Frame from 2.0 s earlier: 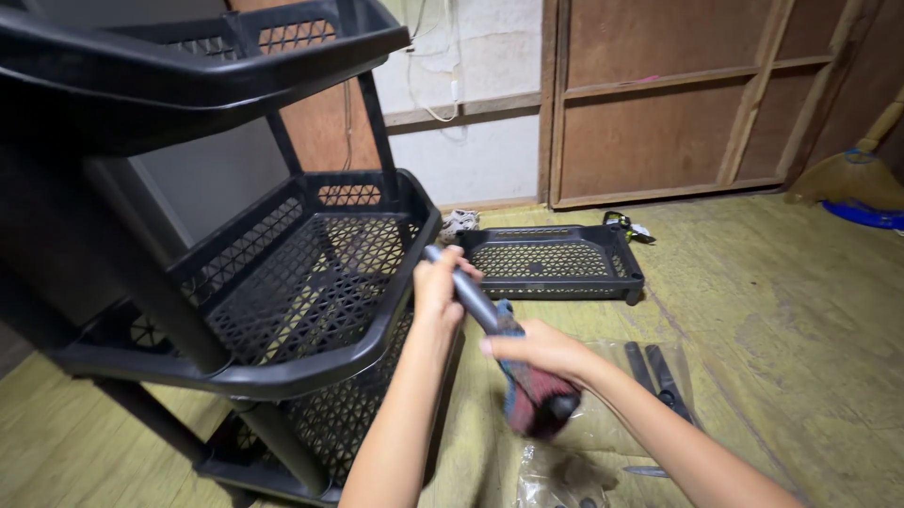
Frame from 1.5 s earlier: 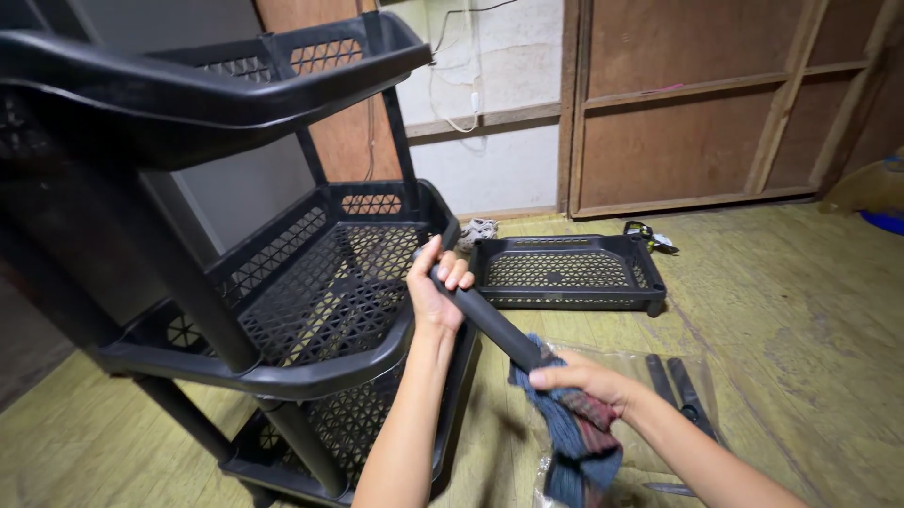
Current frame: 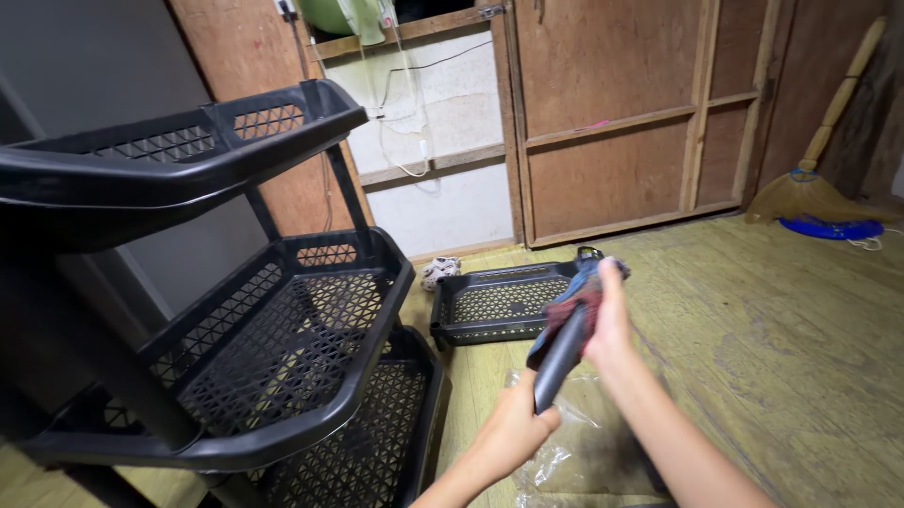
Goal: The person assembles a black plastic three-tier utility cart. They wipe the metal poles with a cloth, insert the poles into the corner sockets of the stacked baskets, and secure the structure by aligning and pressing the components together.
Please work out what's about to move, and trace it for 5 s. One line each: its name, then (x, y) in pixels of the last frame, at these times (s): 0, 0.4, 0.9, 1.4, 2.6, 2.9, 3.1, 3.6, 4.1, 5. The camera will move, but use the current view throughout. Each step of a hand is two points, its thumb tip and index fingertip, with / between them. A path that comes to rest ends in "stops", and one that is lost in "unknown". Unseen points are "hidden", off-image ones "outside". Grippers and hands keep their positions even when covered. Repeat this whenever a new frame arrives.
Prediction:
blue and red knitted cloth: (572, 308) (505, 343) (484, 347) (503, 352) (625, 342) (695, 414) (707, 481) (676, 497) (667, 493) (667, 489)
black pole: (571, 339) (516, 318) (412, 265) (241, 85) hidden hidden hidden hidden hidden hidden
black pole: (618, 412) (618, 412) (618, 412) (618, 412) (618, 412) (618, 412) (618, 412) (618, 412) (626, 393) (544, 393)
large clear plastic bag: (586, 437) (586, 437) (586, 437) (586, 437) (586, 437) (586, 437) (586, 437) (594, 384) (592, 394) (579, 429)
left hand: (555, 413)/(543, 390) (479, 353)/(469, 333) (368, 215)/(370, 208) (230, 113)/(203, 66) (551, 376)/(556, 363) (591, 445)/(592, 434) (579, 477)/(575, 471) (593, 485)/(606, 487) (639, 473)/(607, 450) (510, 435)/(500, 437)
right hand: (607, 257)/(580, 279) (512, 290)/(502, 310) (450, 321)/(452, 321) (476, 305)/(478, 321) (661, 299)/(637, 301) (727, 367)/(707, 369) (708, 421)/(705, 434) (659, 460)/(669, 469) (646, 480)/(663, 469) (644, 473)/(666, 469)

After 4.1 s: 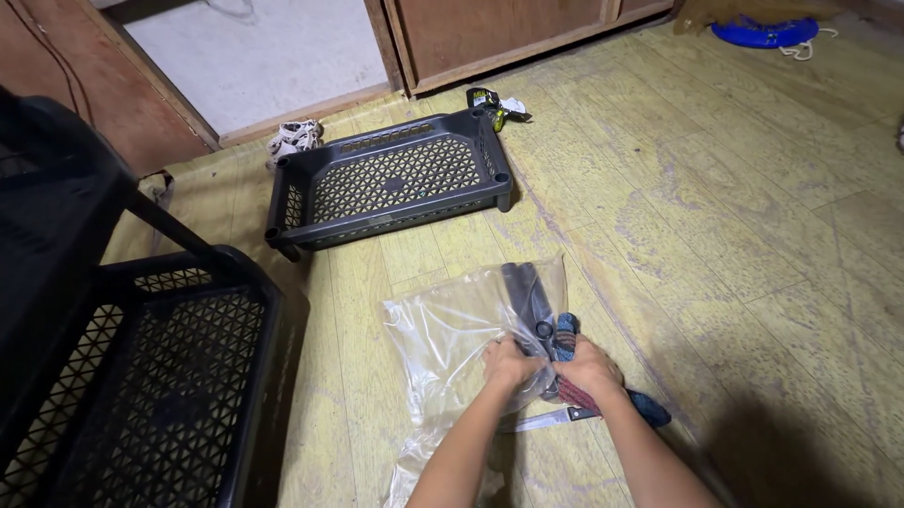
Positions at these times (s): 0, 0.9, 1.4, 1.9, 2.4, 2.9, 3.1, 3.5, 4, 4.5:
blue and red knitted cloth: (576, 374) (576, 365) (468, 320) (292, 308) (379, 249) (321, 265) (193, 356) (383, 254) (307, 293) (229, 445)
black pole: (525, 322) (400, 353) (86, 428) hidden hidden hidden hidden outside hidden hidden
large clear plastic bag: (473, 339) (478, 330) (449, 374) stops
left hand: (547, 364)/(513, 338) (391, 361)/(382, 362) (277, 348)/(268, 331) (290, 451)/(265, 417) outside/(244, 482) outside/(280, 501) (204, 463)/(184, 437) outside/(215, 471) (269, 498)/(276, 459) (39, 345)/(38, 306)
right hand: (554, 367)/(573, 346) (553, 355)/(576, 342) (469, 284)/(452, 296) (262, 223)/(271, 236) (369, 141)/(383, 143) (335, 127)/(333, 160) (144, 258)/(199, 268) (378, 159)/(383, 173) (292, 213)/(309, 220) (132, 381)/(167, 387)

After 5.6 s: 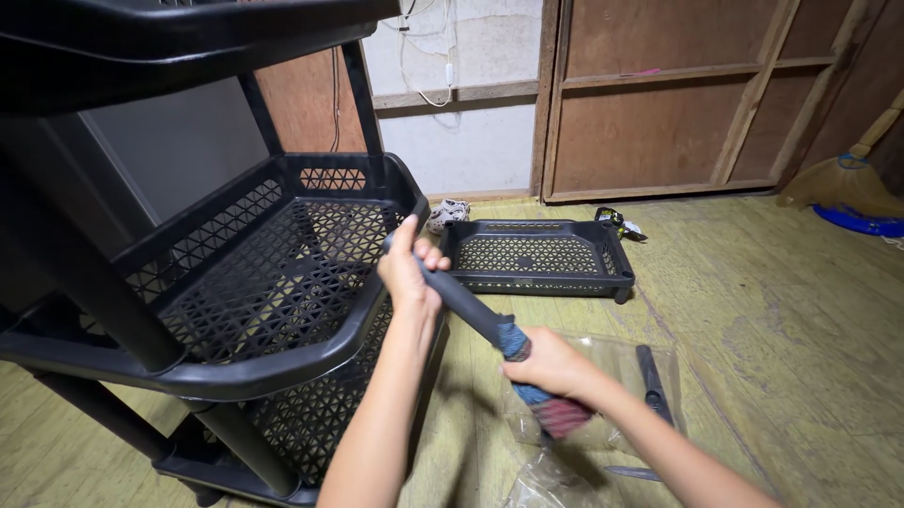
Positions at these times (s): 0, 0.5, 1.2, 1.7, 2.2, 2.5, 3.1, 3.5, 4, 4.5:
blue and red knitted cloth: (544, 391) (559, 388) (587, 363) (579, 270) (609, 279) (545, 327) (599, 304) (555, 277) (548, 285) (588, 293)
black pole: (477, 316) (485, 316) (482, 285) (601, 268) (600, 310) (555, 272) (474, 259) (390, 45) outside hidden
left hand: (412, 219)/(412, 242) (426, 242)/(430, 256) (396, 227)/(396, 239) (556, 332)/(531, 306) (579, 367)/(561, 373) (528, 362)/(519, 351) (427, 274)/(419, 256) (357, 134)/(341, 49) (255, 6)/outside (403, 68)/(404, 59)
right hand: (504, 372)/(513, 363) (516, 370)/(527, 362) (543, 335)/(548, 328) (608, 229)/(591, 239) (646, 228)/(626, 232) (533, 275)/(534, 283) (553, 272)/(559, 276) (546, 228)/(535, 251) (540, 234)/(526, 255) (608, 231)/(592, 243)

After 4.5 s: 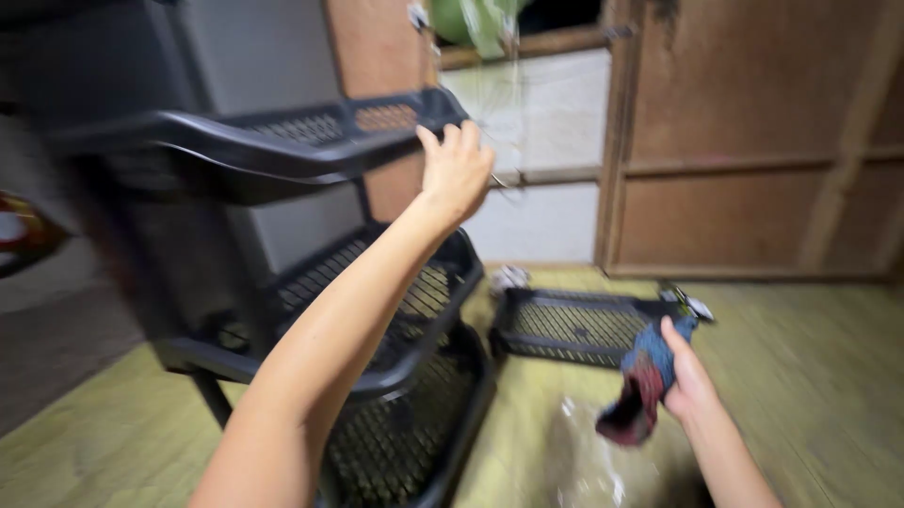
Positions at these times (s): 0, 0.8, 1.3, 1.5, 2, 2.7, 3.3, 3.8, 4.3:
blue and red knitted cloth: (643, 381) outside outside outside outside outside outside outside outside
black pole: (734, 497) (734, 497) (734, 497) (734, 497) (734, 497) (701, 467) (669, 439) (584, 425) (568, 428)
large clear plastic bag: (614, 454) (614, 454) (640, 485) (642, 492) (640, 499) (625, 458) (606, 447) (645, 476) (633, 462)
left hand: (478, 170)/(480, 163) outside/(638, 506) outside outside outside outside (658, 469)/(664, 473) (545, 454)/(537, 441) (526, 464)/(516, 445)
right hand: (665, 320)/(648, 330) outside outside outside outside (712, 501)/(705, 493) (700, 479)/(711, 476) outside outside/(691, 493)

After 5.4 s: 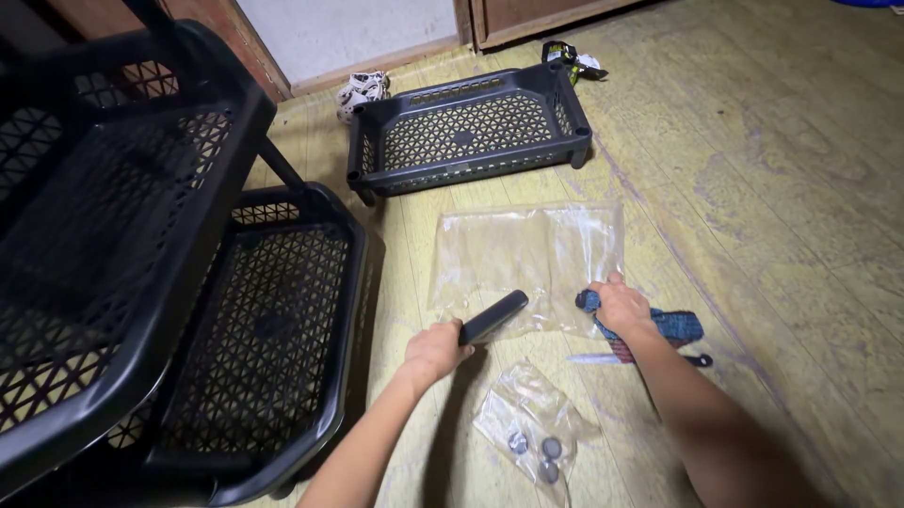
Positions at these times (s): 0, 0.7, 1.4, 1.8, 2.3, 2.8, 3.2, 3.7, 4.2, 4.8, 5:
blue and red knitted cloth: (643, 329) (567, 381) (410, 250) (439, 229) (548, 159) (513, 184) (566, 170) (427, 231) (441, 235) (577, 152) (488, 213)
black pole: (480, 325) (429, 316) (379, 315) (415, 235) (513, 309) (460, 291) (509, 327) (424, 252) (444, 261) (507, 323) (465, 282)
small black round cap: (583, 301) (505, 391) (491, 406) stops
left hand: (472, 352)/(459, 334) (437, 325)/(427, 314) (425, 263)/(421, 256) (454, 283)/(445, 282) (523, 368)/(518, 350) (428, 327)/(426, 294) (483, 375)/(479, 347) (443, 305)/(424, 281) (443, 320)/(429, 292) (502, 380)/(507, 346) (477, 319)/(473, 282)
right hand: (601, 313)/(589, 294) (527, 370)/(502, 358) (410, 226)/(398, 202) (434, 216)/(453, 196) (605, 103)/(554, 138) (533, 131)/(527, 140) (609, 91)/(568, 116) (440, 172)/(439, 179) (468, 168)/(463, 173) (642, 90)/(593, 108) (511, 151)/(488, 167)

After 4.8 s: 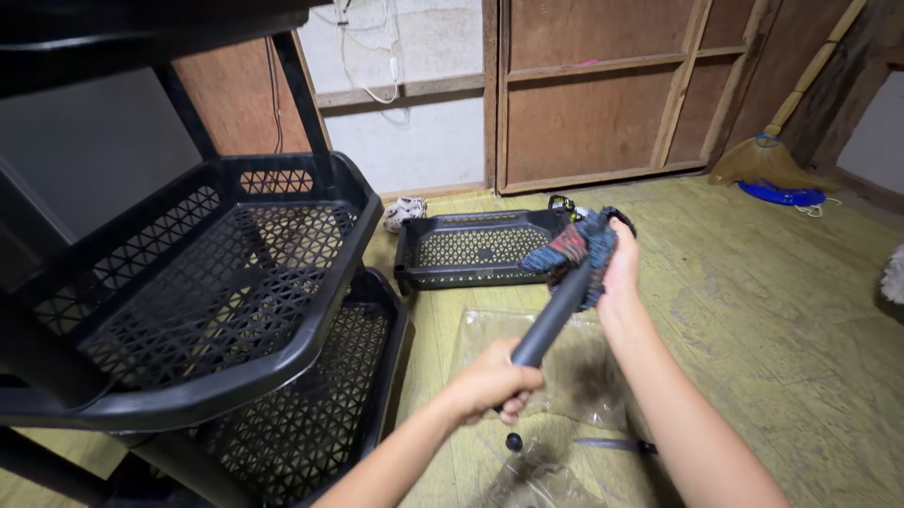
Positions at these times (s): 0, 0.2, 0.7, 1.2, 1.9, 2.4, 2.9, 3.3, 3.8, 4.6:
blue and red knitted cloth: (579, 251) (522, 282) (573, 273) (504, 325) (488, 396) (491, 388) (494, 385) (488, 334) (496, 368) (526, 303)
black pole: (552, 316) (528, 292) (550, 324) (511, 318) (431, 323) (428, 320) (422, 314) (424, 310) (461, 317) (541, 280)
left hand: (535, 386)/(537, 367) (515, 350)/(511, 327) (513, 379)/(512, 353) (457, 272)/(454, 279) (383, 243)/(380, 261) (367, 239)/(366, 250) (361, 237)/(357, 253) (360, 249)/(360, 258) (404, 241)/(418, 255) (536, 356)/(509, 337)
right hand: (616, 219)/(588, 227) (541, 243)/(523, 254) (605, 231)/(573, 243) (493, 287)/(481, 305) (465, 391)/(471, 386) (477, 380)/(488, 376) (471, 381)/(476, 371) (485, 347)/(484, 326) (473, 357)/(479, 340) (555, 258)/(540, 267)

